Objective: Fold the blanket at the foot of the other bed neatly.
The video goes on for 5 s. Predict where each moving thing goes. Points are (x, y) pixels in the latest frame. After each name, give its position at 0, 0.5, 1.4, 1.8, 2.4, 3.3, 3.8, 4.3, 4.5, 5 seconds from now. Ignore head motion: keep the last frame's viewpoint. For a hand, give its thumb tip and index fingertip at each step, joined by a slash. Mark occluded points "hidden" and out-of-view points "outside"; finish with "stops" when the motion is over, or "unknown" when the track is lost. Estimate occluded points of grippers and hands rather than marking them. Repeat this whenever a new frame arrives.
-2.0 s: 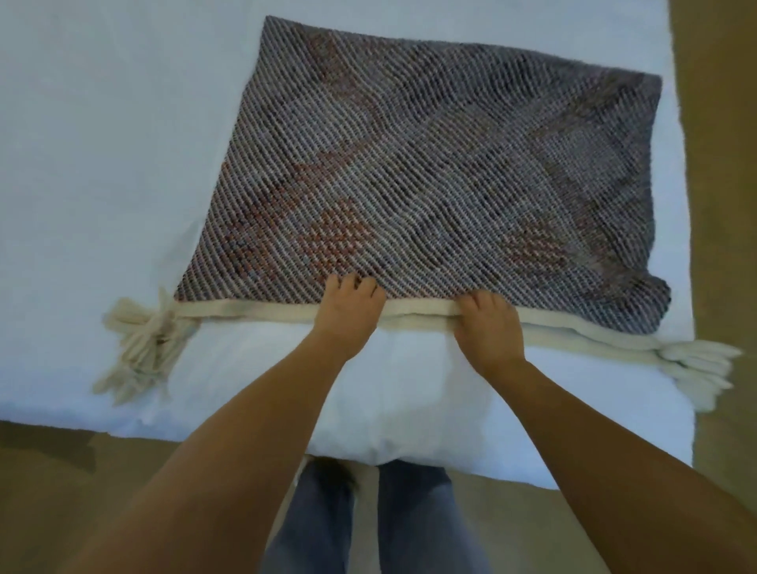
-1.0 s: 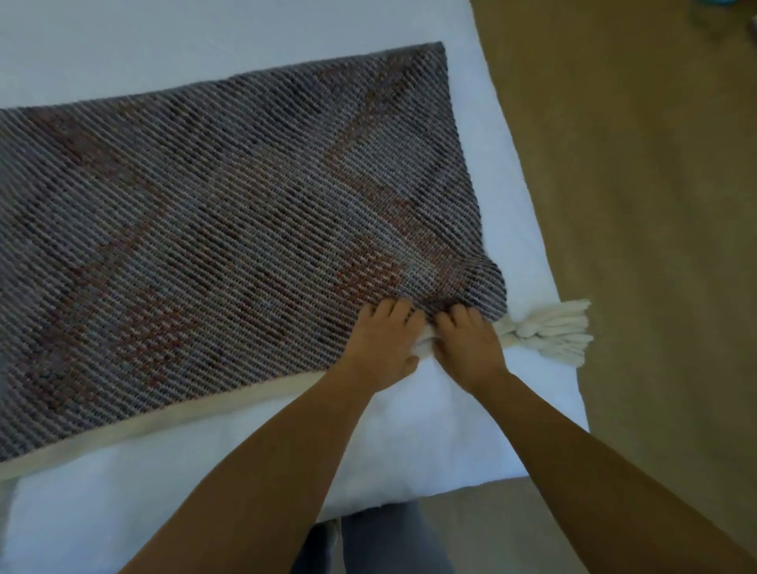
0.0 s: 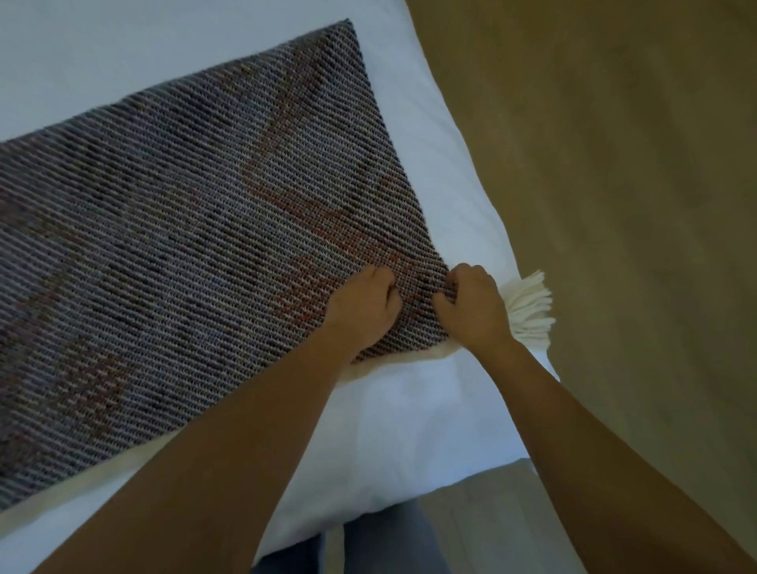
patterned woven blanket with tassels: (213, 249) (190, 254) outside outside (23, 319) (51, 287) (66, 285) outside outside outside
left hand: (399, 285)/(391, 281) (401, 249)/(385, 227) outside outside outside outside outside outside outside outside
right hand: (436, 291)/(446, 289) (384, 325)/(396, 343) outside outside outside outside (73, 165)/(121, 131) (14, 126)/(26, 106) outside (131, 449)/(122, 443)

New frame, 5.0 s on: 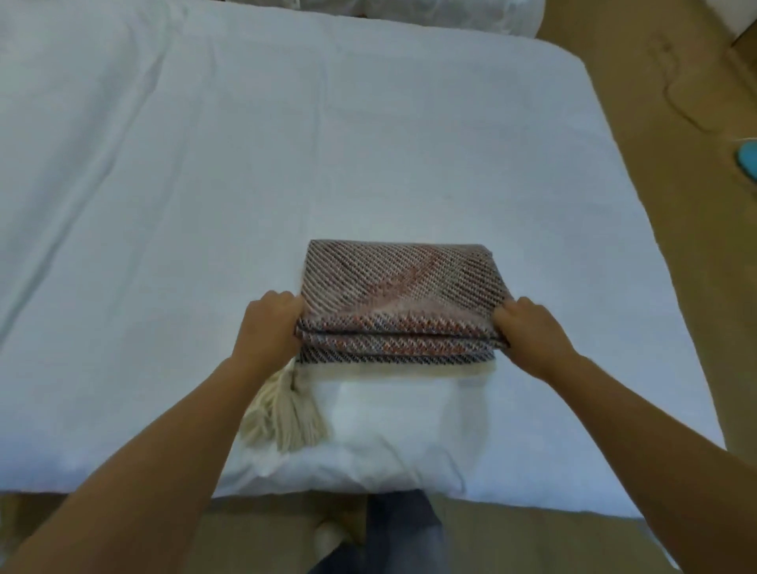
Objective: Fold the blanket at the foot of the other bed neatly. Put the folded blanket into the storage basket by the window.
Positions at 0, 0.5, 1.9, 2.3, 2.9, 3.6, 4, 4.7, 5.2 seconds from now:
patterned woven blanket with tassels: (400, 304) (403, 317) (404, 309) (403, 306) (402, 313) (403, 312) (457, 357) outside hidden
left hand: (292, 327)/(293, 325) (349, 347)/(334, 321) (386, 292)/(368, 263) (381, 287)/(361, 259) (373, 339)/(355, 311) (352, 307)/(330, 300) (395, 317)/(381, 294) outside unknown
right hand: (508, 337)/(508, 330) (491, 338)/(497, 343) (424, 286)/(432, 261) (432, 281)/(442, 261) (436, 333)/(440, 310) (452, 297)/(472, 294) (549, 359)/(576, 349) unknown

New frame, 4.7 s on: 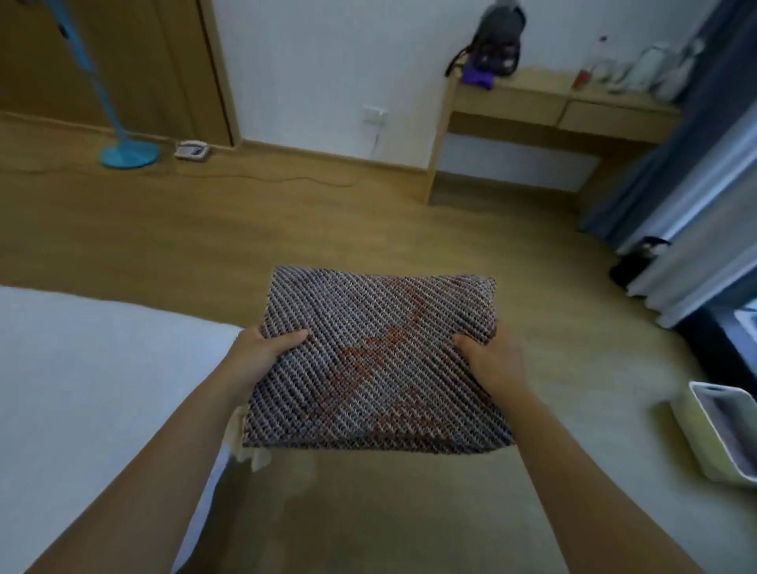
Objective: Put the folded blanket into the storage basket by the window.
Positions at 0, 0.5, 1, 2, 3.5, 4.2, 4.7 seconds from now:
patterned woven blanket with tassels: (381, 361) (612, 325) (750, 323) outside (753, 427) (732, 433) (725, 434)
left hand: (308, 328)/(300, 322) (577, 267)/(563, 264) (730, 264)/(725, 259) outside (727, 421)/outside (702, 418)/(732, 413) (700, 427)/(740, 425)
right hand: (454, 331)/(470, 321) (701, 343)/(716, 342) outside outside (737, 440)/outside (715, 449)/(750, 451) (703, 436)/(740, 432)

